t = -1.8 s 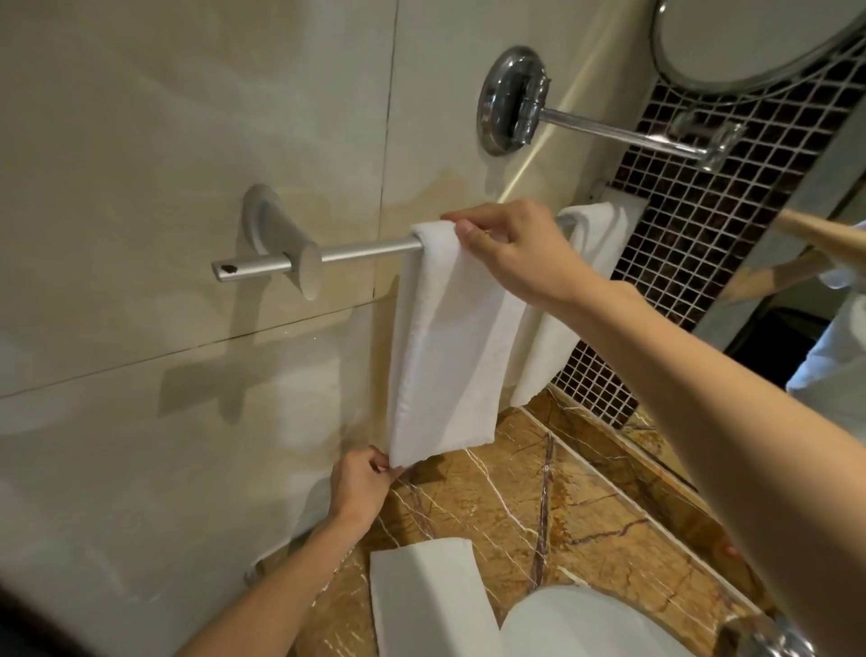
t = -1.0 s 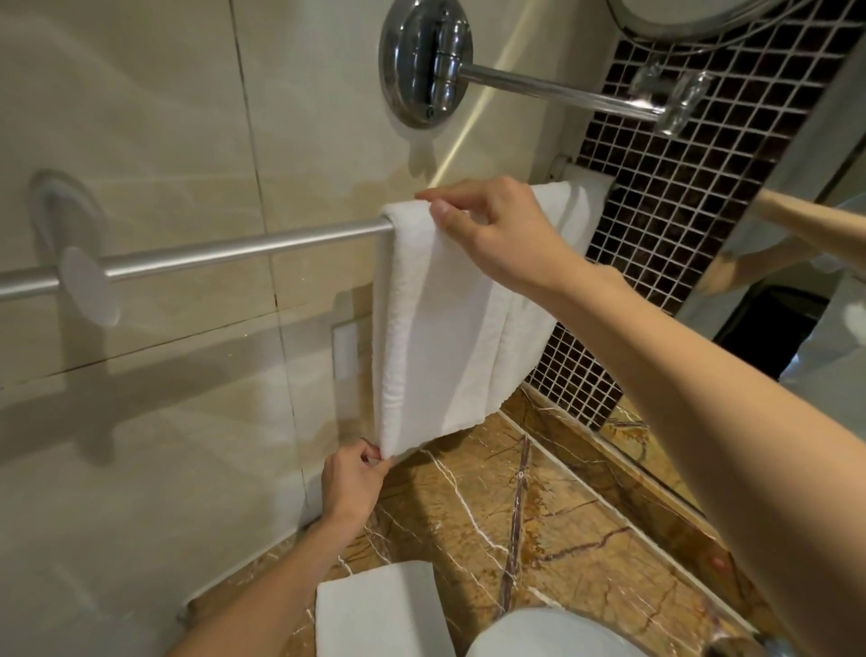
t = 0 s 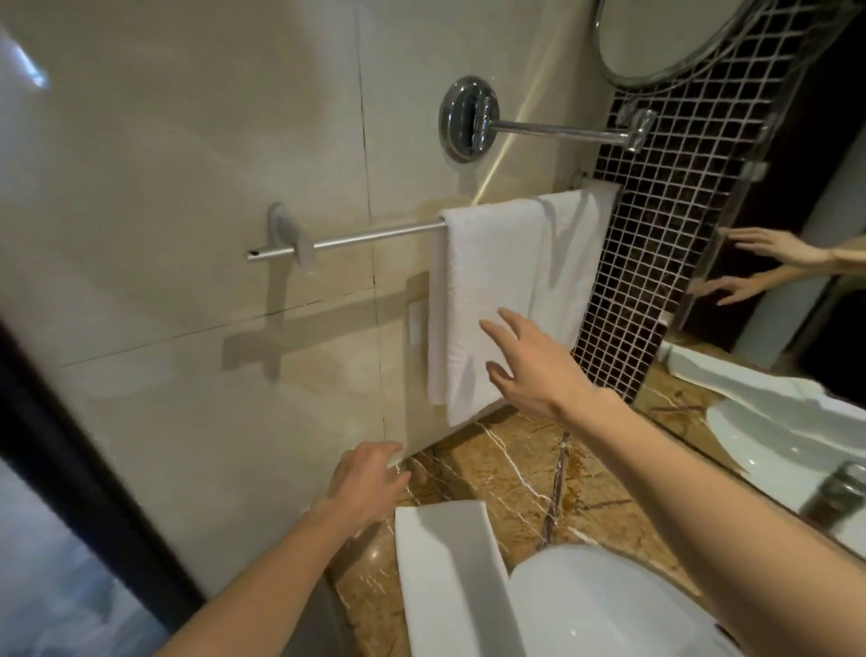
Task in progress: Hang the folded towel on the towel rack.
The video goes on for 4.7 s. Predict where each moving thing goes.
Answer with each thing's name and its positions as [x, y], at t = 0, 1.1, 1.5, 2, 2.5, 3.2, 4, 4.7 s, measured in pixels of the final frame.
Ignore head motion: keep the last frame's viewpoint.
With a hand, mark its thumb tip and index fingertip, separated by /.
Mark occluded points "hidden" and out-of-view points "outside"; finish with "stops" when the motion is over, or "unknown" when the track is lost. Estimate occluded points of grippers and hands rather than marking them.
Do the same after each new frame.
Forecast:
white folded hand towel: [457, 596] [457, 596] [457, 596] outside outside outside [566, 547] [491, 101]
left hand: [408, 469]/[402, 444] outside outside outside outside outside/[438, 633] [430, 337]/[382, 250] outside
right hand: [487, 363]/[483, 316] outside outside outside outside [561, 652]/[551, 629] [628, 314]/[608, 262] outside

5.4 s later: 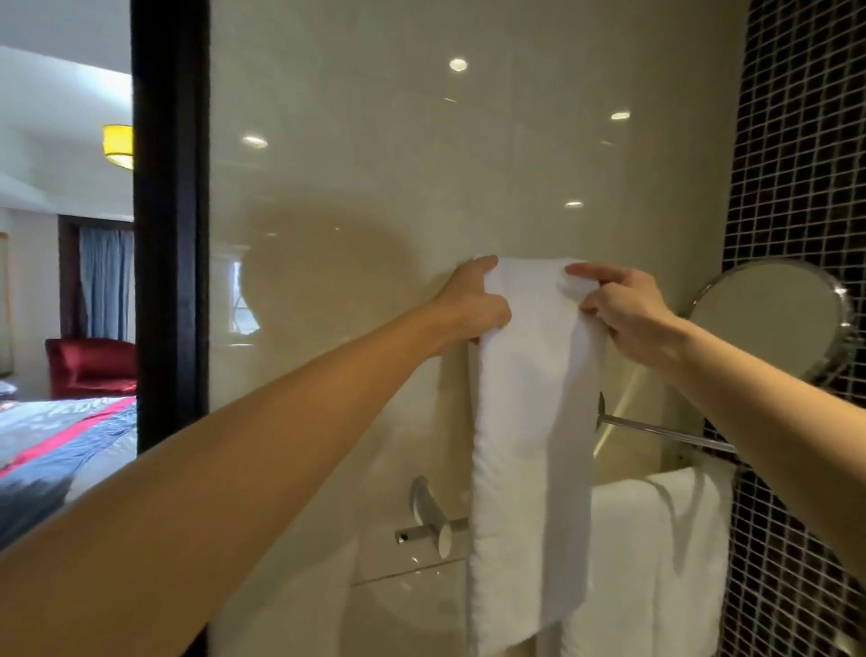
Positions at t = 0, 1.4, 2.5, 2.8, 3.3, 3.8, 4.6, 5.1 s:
white folded hand towel: [532, 447] [516, 622] [501, 634] [478, 639] [498, 650] outside [499, 632] [501, 626]
left hand: [502, 314]/[489, 256] [468, 500]/[464, 500] [485, 522]/[475, 520] [497, 521]/[482, 520] [503, 513]/[489, 502] [506, 593]/[503, 575] outside outside
right hand: [578, 300]/[564, 269] [554, 496]/[540, 484] [551, 502]/[554, 491] [520, 518]/[519, 518] [514, 516]/[515, 528] [518, 525]/[512, 529] [480, 498]/[491, 518] [475, 503]/[472, 504]

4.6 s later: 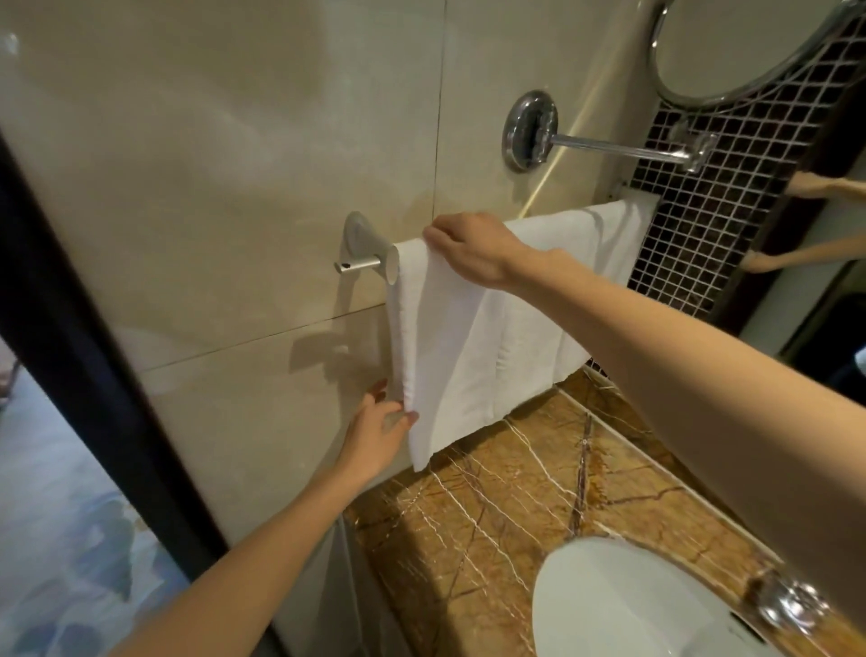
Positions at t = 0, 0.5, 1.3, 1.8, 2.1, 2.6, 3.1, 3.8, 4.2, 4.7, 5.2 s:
left hand: [415, 414]/[415, 411] [415, 432]/[408, 433] [413, 452]/[406, 446] [420, 453]/[414, 447] [417, 452]/[406, 450] [422, 459]/[417, 453] [419, 460]/[414, 457] [413, 453]/[409, 452] [417, 446]/[410, 444] [454, 403]/[454, 383] [551, 225]/[534, 201]
right hand: [426, 227]/[437, 251] [422, 232]/[417, 238] [415, 225]/[438, 248] [420, 230]/[436, 250] [424, 228]/[435, 250] [421, 227]/[436, 250] [427, 234]/[435, 237] [432, 241]/[422, 222] [433, 243]/[427, 226] [485, 274]/[498, 222] [578, 258]/[567, 207]

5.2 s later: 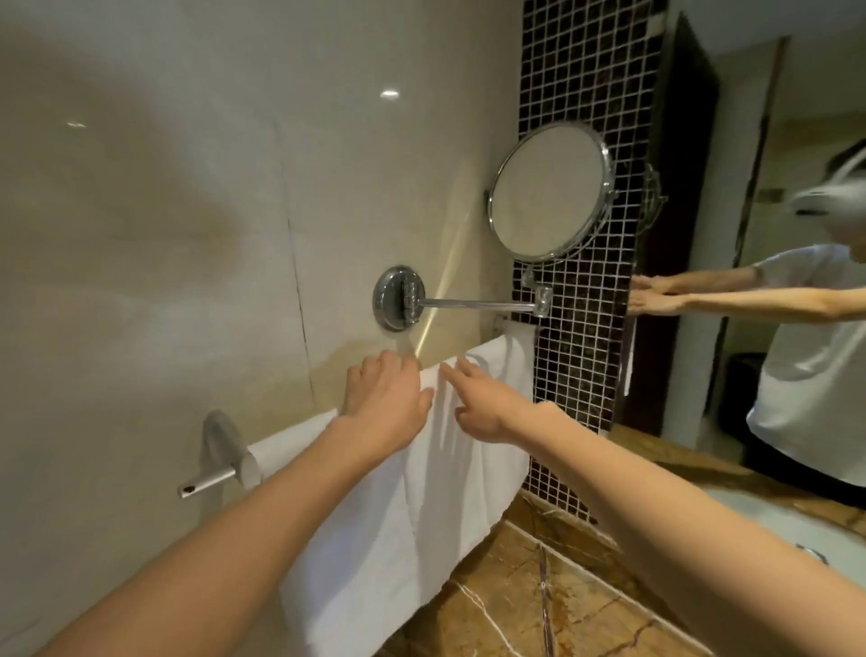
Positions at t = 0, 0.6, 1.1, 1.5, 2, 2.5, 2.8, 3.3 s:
left hand: [427, 386]/[410, 362] [460, 367]/[457, 348] [451, 374]/[441, 357] [413, 394]/[396, 379] [360, 436]/[333, 414] [348, 436]/[334, 419] [353, 438]/[324, 429] [318, 453]/[290, 437]
right hand: [465, 407]/[446, 359] [505, 370]/[487, 343] [484, 386]/[457, 343] [444, 396]/[424, 385] [376, 420]/[353, 391] [360, 423]/[349, 418] [355, 421]/[343, 407] [368, 418]/[364, 419]

